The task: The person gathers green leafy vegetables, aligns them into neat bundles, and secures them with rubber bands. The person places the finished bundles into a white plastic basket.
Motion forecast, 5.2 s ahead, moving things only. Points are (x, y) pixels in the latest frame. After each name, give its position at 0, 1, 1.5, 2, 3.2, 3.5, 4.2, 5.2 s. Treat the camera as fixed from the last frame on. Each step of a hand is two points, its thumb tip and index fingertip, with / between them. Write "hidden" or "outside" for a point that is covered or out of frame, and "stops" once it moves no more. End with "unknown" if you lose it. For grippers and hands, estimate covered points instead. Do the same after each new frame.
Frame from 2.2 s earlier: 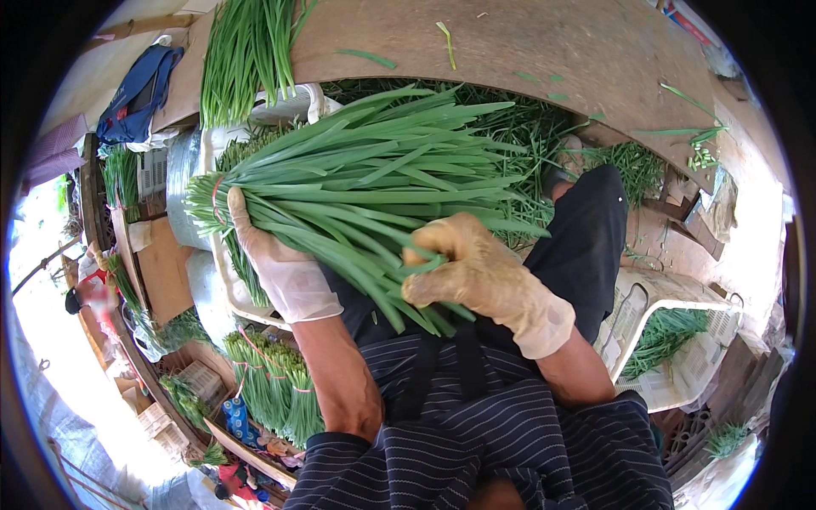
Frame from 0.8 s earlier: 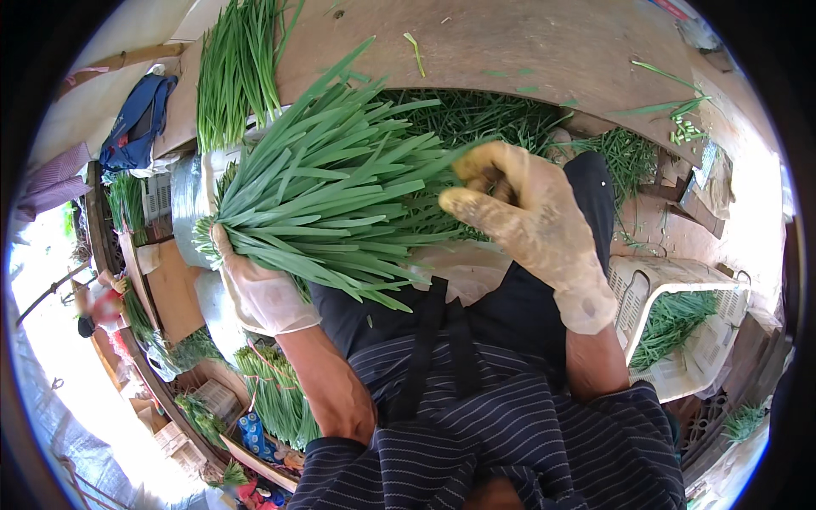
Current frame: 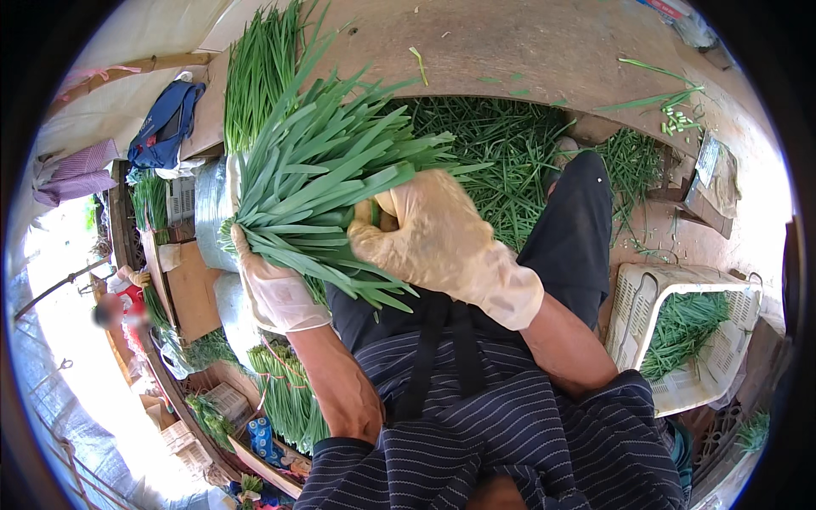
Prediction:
chive bundle tied with a red band: (319, 194) (276, 208) (267, 222) (288, 241) (195, 432) (312, 452) (337, 427) (296, 419)
left hand: (269, 228)/(244, 221) (229, 252)/(238, 224) (208, 259)/(217, 226) (227, 277)/(235, 244) (195, 429)/(175, 416) (336, 449)/(315, 425) (365, 418)/(339, 403) (370, 290)/(335, 273)
right hand: (360, 240)/(376, 240) (364, 387)/(353, 309) (414, 253)/(420, 214) (390, 272)/(403, 267) (317, 199)/(331, 175) (309, 244)/(316, 232) (307, 272)/(314, 266) (294, 288)/(301, 285)

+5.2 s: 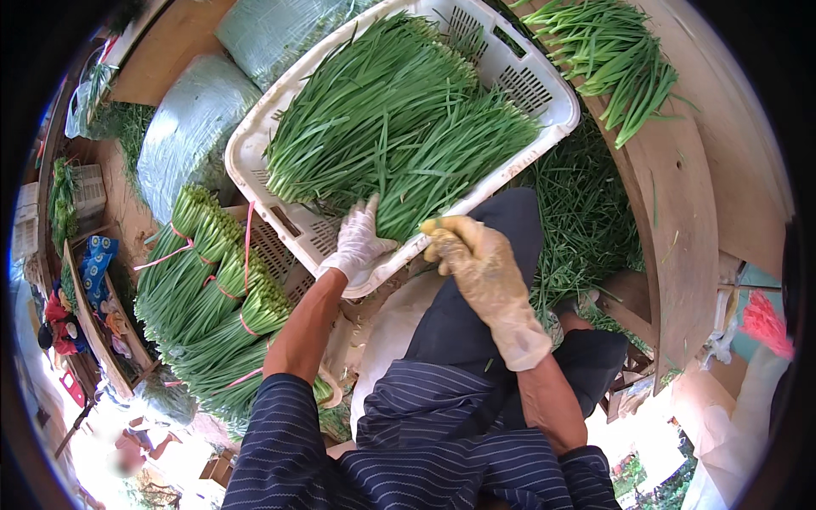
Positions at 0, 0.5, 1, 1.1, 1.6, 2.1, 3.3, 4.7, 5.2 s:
loose bunch of green chives: (446, 166) (446, 166) (431, 162) (398, 159) (436, 163) (436, 163) (400, 154) outside hidden
left hand: (393, 247)/(371, 192) (397, 249)/(384, 199) (383, 224)/(370, 196) (376, 215)/(370, 195) (393, 250)/(361, 196) (399, 240)/(366, 196) (367, 204)/(373, 202) (442, 269)/(381, 153) (696, 316)/(691, 164)
right hand: (436, 235)/(430, 230) (406, 236)/(401, 233) (407, 231)/(405, 232) (408, 229)/(401, 231) (428, 210)/(414, 214) (415, 218)/(403, 219) (377, 184)/(379, 188) (370, 317)/(430, 134) unknown

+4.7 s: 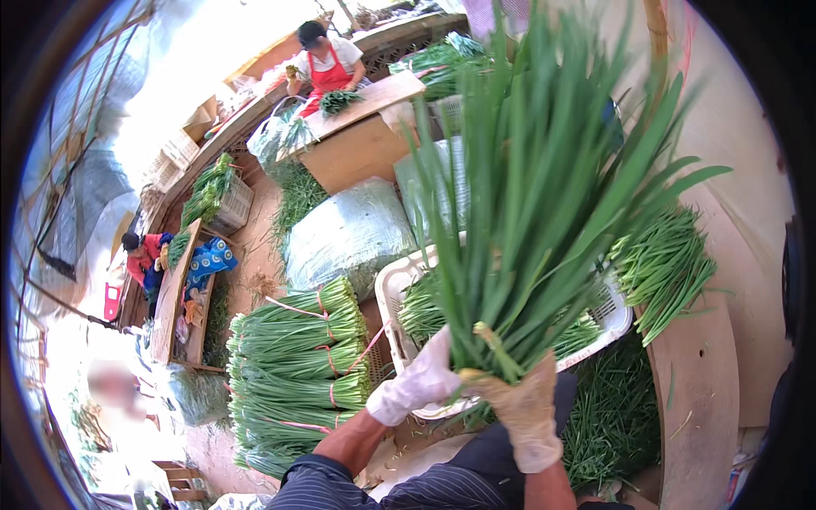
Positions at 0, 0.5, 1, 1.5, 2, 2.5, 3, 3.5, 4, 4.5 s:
loose bunch of green chives: (529, 242) (723, 276) (739, 371) (731, 374) (710, 406) stops
thick bunch of green chives: (474, 286) (474, 286) (474, 286) (474, 286) (474, 286) (474, 286) (474, 286) (475, 283) (460, 275) (469, 294)
left hand: (496, 382)/(486, 322) (635, 418)/(645, 334) (699, 388)/(706, 374) (716, 399)/(722, 387) (717, 410)/(710, 383) (522, 370)/(515, 340) (422, 340)/(412, 294) (420, 323)/(410, 292) (419, 291)/(421, 289) (461, 344)/(434, 317)
right hand: (461, 380)/(510, 318) (689, 378)/(696, 319) (720, 408)/(715, 385) (719, 388)/(729, 375) (725, 404)/(716, 396) (724, 483)/(731, 475) (633, 396)/(637, 382) (524, 341)/(521, 337) (429, 327)/(423, 336) (457, 326)/(448, 328)

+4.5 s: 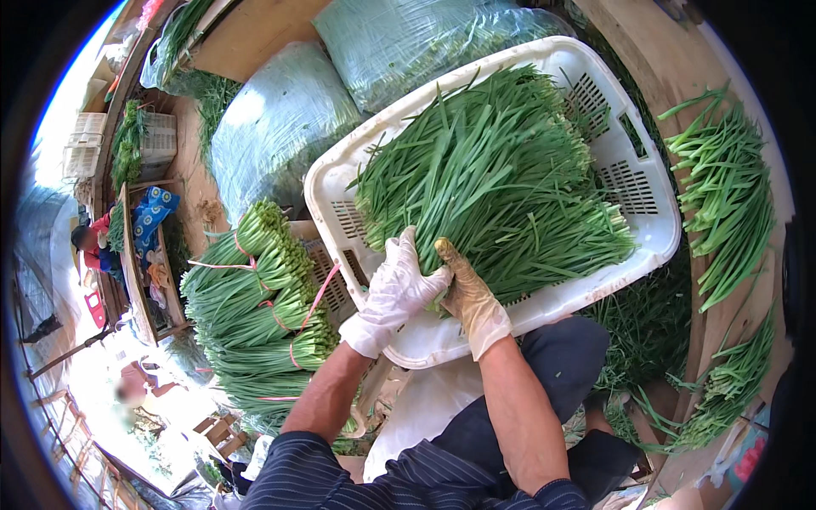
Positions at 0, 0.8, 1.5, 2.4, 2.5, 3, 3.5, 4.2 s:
thick bunch of green chives: (453, 191) (464, 247) hidden (719, 479) (719, 480) (735, 381) (719, 357) (726, 358)
left hand: (448, 269)/(403, 225) (412, 306)/(414, 258) unknown
right hand: (439, 246)/(426, 236) (443, 362)/(436, 323) unknown

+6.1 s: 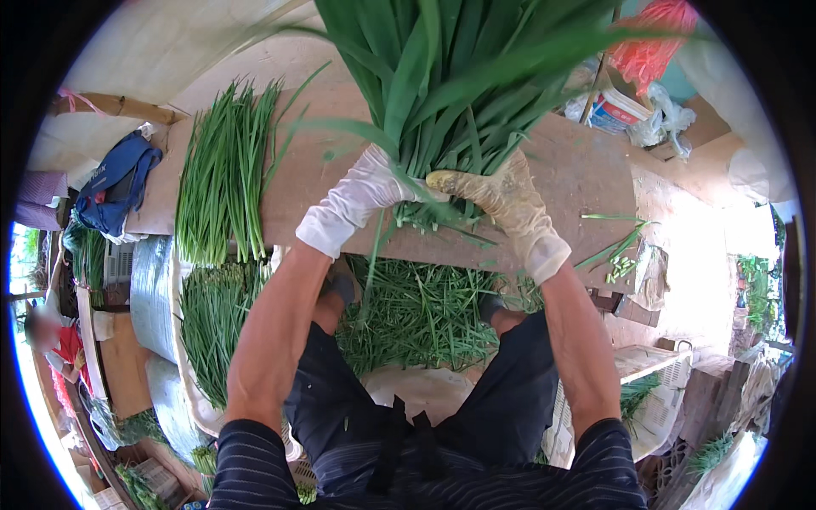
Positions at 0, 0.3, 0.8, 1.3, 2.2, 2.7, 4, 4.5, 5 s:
thick bunch of green chives: (453, 115) (450, 149) (437, 158) stops
left hand: (439, 203)/(432, 141) (462, 148)/(460, 141) (430, 134)/(423, 151) (372, 112)/(383, 135) (419, 373)/(416, 358) (372, 430)/(362, 403) (334, 421)/(340, 388) (260, 410)/(265, 381) (219, 423)/(223, 396)
right hand: (431, 181)/(447, 131) (456, 115)/(449, 108) (464, 127)/(472, 148) (556, 157)/(548, 166) (478, 325)/(460, 326) (465, 307)/(448, 309) (485, 299)/(469, 302) (484, 311)/(468, 310) (497, 335)/(480, 336)

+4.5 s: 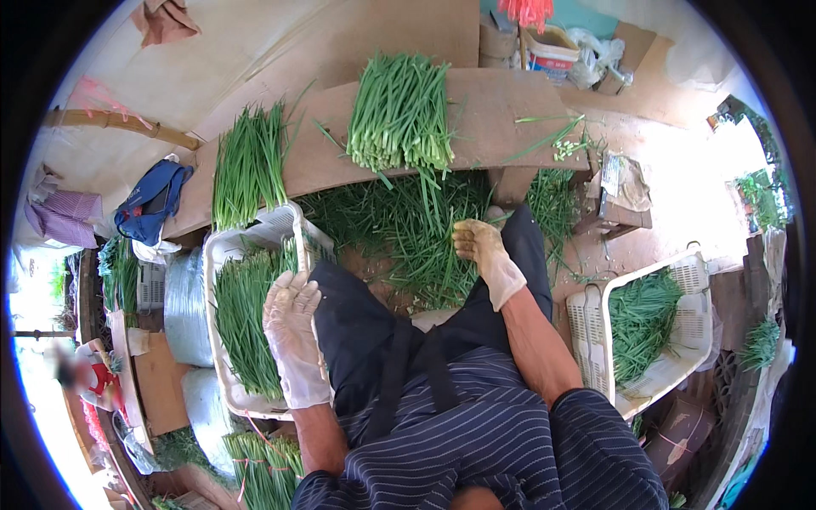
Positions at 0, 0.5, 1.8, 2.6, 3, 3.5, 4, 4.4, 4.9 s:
thick bunch of green chives: (400, 115) (400, 115) (400, 115) (400, 115) (398, 115) (395, 108) (379, 66) (384, 78) (398, 118)
left hand: (280, 289)/(286, 273) (244, 346)/(250, 324) (267, 289)/(280, 270) (359, 97)/(345, 115) (383, 96)/(383, 113) (396, 106)/(384, 103) (394, 114)/(382, 81) (389, 65)/(384, 75) (398, 92)/(379, 110)
right hand: (468, 220)/(456, 225) (482, 233)/(469, 239) (465, 234)/(451, 245) (446, 110)/(451, 130) (408, 90)/(417, 112) (390, 90)/(398, 99) (377, 90)/(382, 57) (378, 46)/(374, 54) (405, 84)/(416, 101)

